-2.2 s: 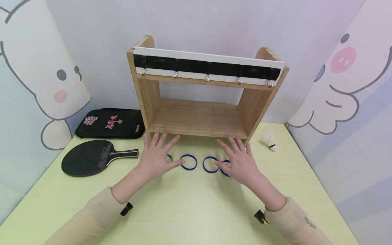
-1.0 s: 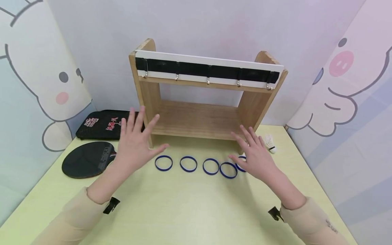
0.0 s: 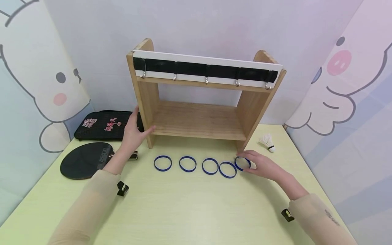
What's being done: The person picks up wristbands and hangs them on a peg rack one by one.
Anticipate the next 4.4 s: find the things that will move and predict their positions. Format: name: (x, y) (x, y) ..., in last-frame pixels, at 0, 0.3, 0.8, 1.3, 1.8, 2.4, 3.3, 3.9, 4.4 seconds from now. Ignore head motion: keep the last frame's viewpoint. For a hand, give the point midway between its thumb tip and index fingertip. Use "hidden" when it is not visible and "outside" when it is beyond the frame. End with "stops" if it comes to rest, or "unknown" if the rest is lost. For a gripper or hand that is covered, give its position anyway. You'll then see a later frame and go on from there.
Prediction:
blue silicone wristband: (243, 163) (243, 163) (242, 162) (241, 162) (235, 156) (222, 152) (185, 128) (161, 95) (144, 84)
right hand: (242, 165) (244, 170) (246, 172) (246, 169) (242, 162) (229, 152) (195, 124) (172, 96) (155, 86)

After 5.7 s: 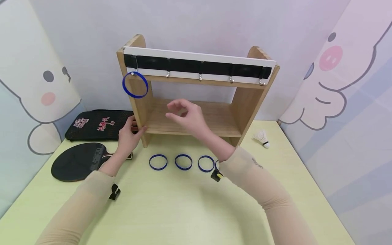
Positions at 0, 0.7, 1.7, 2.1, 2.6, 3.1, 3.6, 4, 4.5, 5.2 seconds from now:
blue silicone wristband: (220, 167) (220, 167) (220, 167) (223, 166) (222, 168) (218, 161) (213, 145) (207, 129) (192, 110) (174, 82)
right hand: (166, 110) (204, 145) (224, 161) (224, 162) (223, 162) (220, 156) (218, 139) (212, 123) (199, 100) (179, 71)

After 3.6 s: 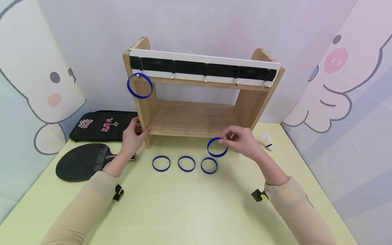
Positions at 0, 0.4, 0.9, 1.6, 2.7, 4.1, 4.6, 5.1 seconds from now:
blue silicone wristband: (217, 147) (211, 131) (196, 111) (179, 84) (168, 88) stops
right hand: (221, 141) (216, 125) (204, 102) (185, 73) (180, 76) (202, 150) (208, 158) (210, 161)

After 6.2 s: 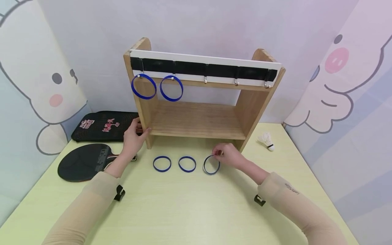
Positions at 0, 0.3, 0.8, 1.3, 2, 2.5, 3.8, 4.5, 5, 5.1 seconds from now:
blue silicone wristband: (212, 165) (213, 161) (215, 154) (216, 142) (213, 118) (210, 95) (203, 91) stops
right hand: (213, 158) (215, 155) (217, 148) (219, 134) (217, 107) (214, 84) (213, 81) (214, 100) (205, 126) (203, 131)

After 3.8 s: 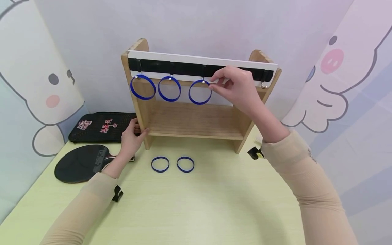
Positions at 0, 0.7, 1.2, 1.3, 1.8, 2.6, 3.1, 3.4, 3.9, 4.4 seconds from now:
blue silicone wristband: (186, 165) (186, 165) (186, 165) (186, 165) (186, 165) (186, 165) (186, 164) (185, 163) (186, 161) (192, 159)
right hand: (211, 82) (212, 100) (203, 126) (201, 131) (194, 155) (192, 174) (191, 174) (191, 171) (192, 166) (196, 160)

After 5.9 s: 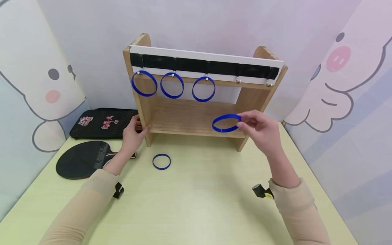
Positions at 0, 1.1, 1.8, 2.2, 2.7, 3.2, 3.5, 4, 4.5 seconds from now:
blue silicone wristband: (227, 123) (238, 87) (235, 91) stops
right hand: (240, 121) (251, 87) (251, 94) (239, 106) (211, 118) (182, 135) (172, 148) (169, 162) (169, 166)

